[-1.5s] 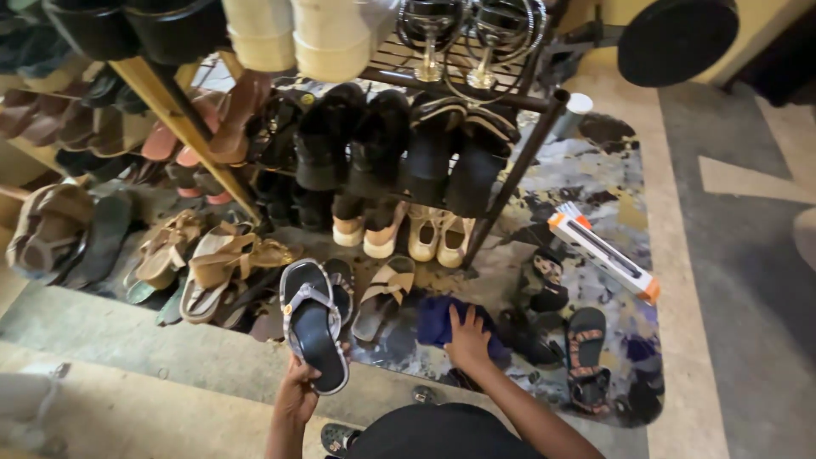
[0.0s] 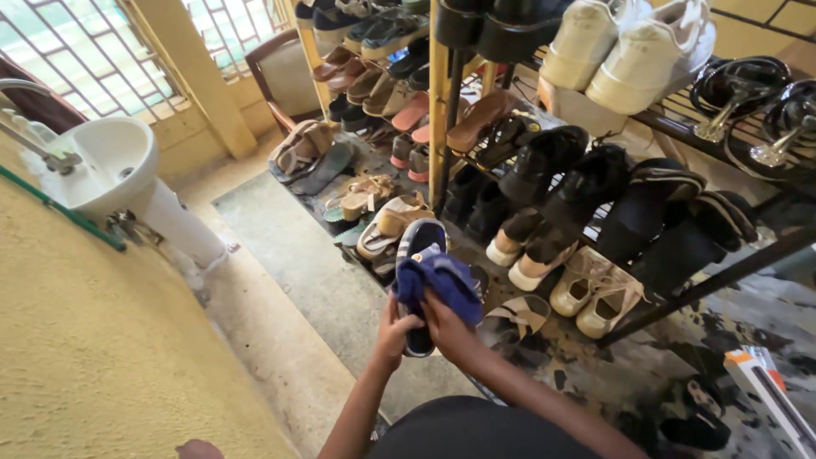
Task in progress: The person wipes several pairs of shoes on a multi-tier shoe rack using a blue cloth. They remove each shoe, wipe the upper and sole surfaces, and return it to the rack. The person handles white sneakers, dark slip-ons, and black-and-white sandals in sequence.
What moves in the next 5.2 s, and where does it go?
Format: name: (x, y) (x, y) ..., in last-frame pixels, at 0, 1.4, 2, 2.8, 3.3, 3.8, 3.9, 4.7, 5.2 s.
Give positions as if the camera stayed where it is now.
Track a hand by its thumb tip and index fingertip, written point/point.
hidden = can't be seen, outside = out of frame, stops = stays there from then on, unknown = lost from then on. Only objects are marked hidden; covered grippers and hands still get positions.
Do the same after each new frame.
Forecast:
blue cloth: (440, 280) (452, 308) (488, 271) (493, 286) (435, 300) (443, 303) (436, 293) (434, 336) (418, 308)
black-and-white thong sandal: (418, 286) (433, 333) (449, 320) (431, 313) (419, 337) (410, 345) (420, 335) (392, 280) (384, 266)
left hand: (415, 321)/(409, 288) (449, 351)/(443, 318) (449, 354)/(430, 307) (426, 349)/(406, 303) (420, 361)/(416, 328) (421, 359)/(413, 338) (421, 359)/(416, 330) (370, 293)/(380, 278) (363, 287)/(377, 276)
right hand: (422, 304)/(420, 286) (467, 328)/(461, 320) (493, 270)/(497, 254) (505, 265)/(498, 253) (429, 326)/(416, 317) (420, 343)/(407, 337) (429, 317)/(417, 310) (435, 312)/(435, 301) (397, 338)/(389, 312)

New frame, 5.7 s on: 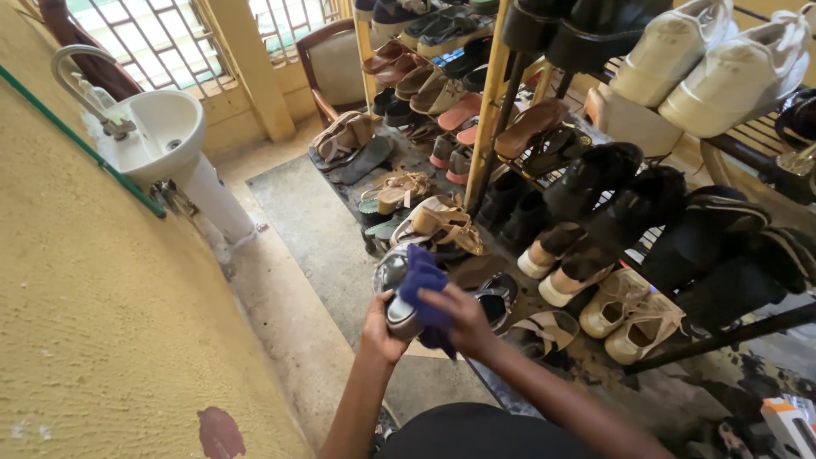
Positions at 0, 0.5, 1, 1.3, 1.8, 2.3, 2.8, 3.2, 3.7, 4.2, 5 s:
blue cloth: (427, 293) (424, 317) (426, 328) (464, 253) (437, 261) (437, 262) (488, 299) (491, 290) stops
black-and-white thong sandal: (399, 291) (399, 283) (418, 291) (425, 322) (406, 316) (387, 298) (369, 271) (372, 241) (374, 174) (402, 149) (428, 91)
left hand: (389, 291)/(408, 287) (388, 290)/(416, 289) (398, 305)/(421, 310) (415, 329)/(421, 323) (410, 326)/(388, 313) (380, 312)/(360, 300) (358, 270)/(354, 268) (357, 235)/(356, 238) (349, 189)/(338, 180) (374, 156)/(373, 155) (375, 86)/(385, 81)
right hand: (432, 317)/(417, 300) (413, 351)/(401, 334) (435, 320)/(437, 306) (471, 243)/(475, 230) (427, 287)/(418, 279) (443, 247)/(430, 237) (419, 283)/(421, 272) (365, 278)/(370, 267) (364, 203)/(366, 202) (381, 165)/(386, 163) (388, 105)/(408, 106)

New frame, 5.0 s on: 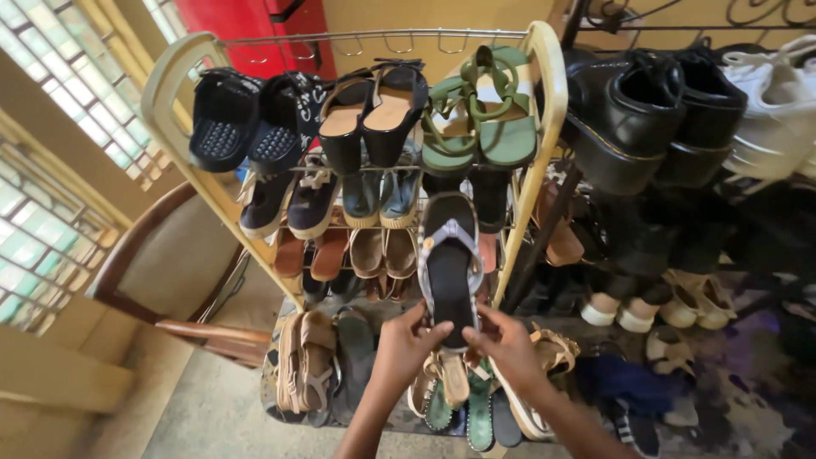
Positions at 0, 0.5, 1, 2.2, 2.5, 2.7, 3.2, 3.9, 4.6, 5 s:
blue cloth: (625, 380) (625, 380) (625, 380) (625, 380) (625, 380) (625, 380) (629, 397) (773, 416) (704, 422) (646, 410)
black-and-white thong sandal: (450, 268) (452, 221) (449, 201) (458, 197) stops
black-and-white thong sandal: (637, 430) (637, 430) (637, 430) (637, 430) (637, 430) (637, 430) (637, 430) (617, 414) (654, 389) (641, 369)
left hand: (448, 327)/(441, 308) (447, 249)/(439, 254) (441, 193)/(432, 203) (465, 266)/(436, 229) (507, 317)/(498, 280) (547, 344)/(543, 311) (641, 377)/(628, 370) (631, 436)/(598, 422) (646, 398)/(636, 403) (627, 389)/(620, 389)
right hand: (467, 332)/(467, 308) (465, 256)/(464, 250) (460, 196)/(460, 210) (514, 291)/(520, 277) (546, 327)/(552, 314) (593, 347)/(599, 337) (659, 417)/(668, 394) (814, 412)/(800, 400) (733, 413)/(735, 394) (675, 431)/(666, 402)

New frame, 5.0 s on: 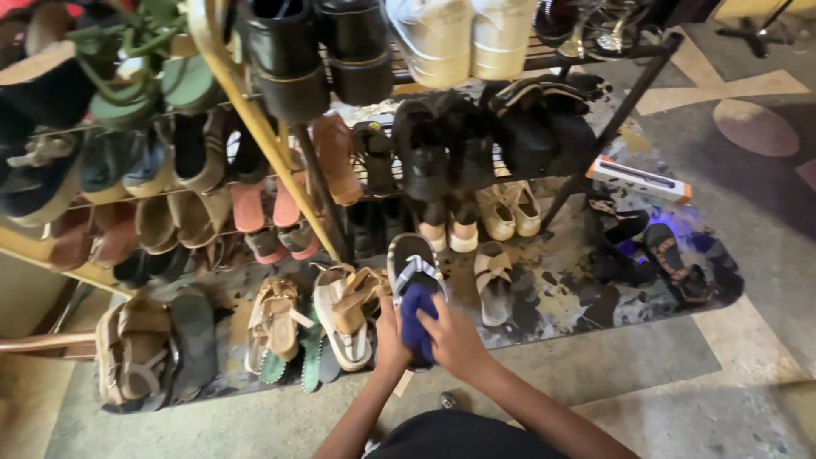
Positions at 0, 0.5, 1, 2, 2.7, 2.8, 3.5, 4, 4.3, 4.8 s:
blue cloth: (418, 319) (442, 313) (426, 353) (429, 256) (403, 262) (418, 270) (431, 308) stops
black-and-white thong sandal: (414, 283) (371, 300) (383, 314) (386, 316) (377, 322) (382, 326) (379, 317) stops
left hand: (401, 305)/(400, 306) (354, 306)/(352, 302) (365, 313)/(360, 304) (363, 317)/(359, 309) (358, 312)/(359, 311) (360, 314)/(361, 313) (350, 316)/(350, 310) (353, 320)/(349, 313) (351, 318)/(347, 313) (356, 325)/(350, 317)
right hand: (431, 333)/(421, 309) (462, 306)/(459, 290) (415, 317)/(411, 307) (441, 284)/(434, 277) (399, 287)/(398, 274) (415, 297)/(410, 286) (423, 283)/(421, 253) (420, 272)/(415, 249) (416, 282)/(414, 250) (422, 273)/(415, 254)

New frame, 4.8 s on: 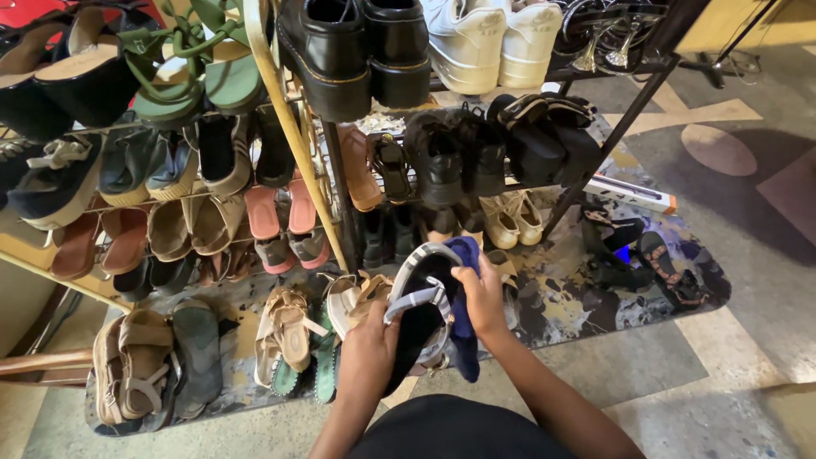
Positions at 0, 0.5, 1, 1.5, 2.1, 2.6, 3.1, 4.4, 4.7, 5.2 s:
blue cloth: (464, 303) (450, 255) (429, 310) (415, 312) (411, 234) (435, 278) (408, 275) (365, 332) (382, 350) (394, 363)
black-and-white thong sandal: (420, 312) (408, 317) (393, 313) (384, 307) (395, 319) (386, 343) (377, 297) (365, 281) (342, 297) (334, 302)
left hand: (396, 318)/(388, 312) (384, 312)/(386, 308) (362, 306)/(372, 311) (355, 299)/(380, 302) (364, 309)/(376, 313) (400, 337)/(368, 317) (379, 312)/(352, 311) (360, 307)/(358, 289) (326, 309)/(339, 294) (316, 312)/(331, 292)
right hand: (458, 268)/(450, 251) (446, 280)/(443, 264) (427, 334)/(425, 326) (414, 343)/(410, 337) (411, 250)/(408, 243) (390, 337)/(384, 335) (403, 307)/(401, 293) (366, 351)/(360, 334) (390, 385)/(386, 382) (387, 339)/(392, 305)

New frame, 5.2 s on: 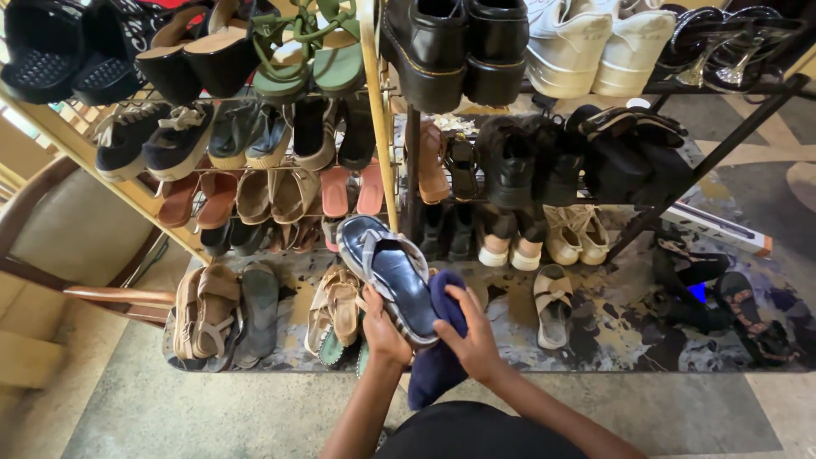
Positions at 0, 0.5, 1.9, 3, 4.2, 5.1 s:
blue cloth: (440, 347) (433, 348) (444, 325) (481, 353) (503, 313) (503, 313)
black-and-white thong sandal: (389, 279) (364, 276) (409, 279) (424, 302) (411, 289) (325, 152)
left hand: (372, 285)/(388, 269) (357, 291)/(352, 275) (393, 288)/(394, 272) (429, 331)/(405, 289) (421, 305)/(394, 279) (295, 157)/(275, 124)
right hand: (437, 322)/(446, 291) (435, 333)/(443, 316) (444, 322)/(435, 307) (456, 302)/(439, 293) (451, 322)/(439, 311) (338, 191)/(334, 184)

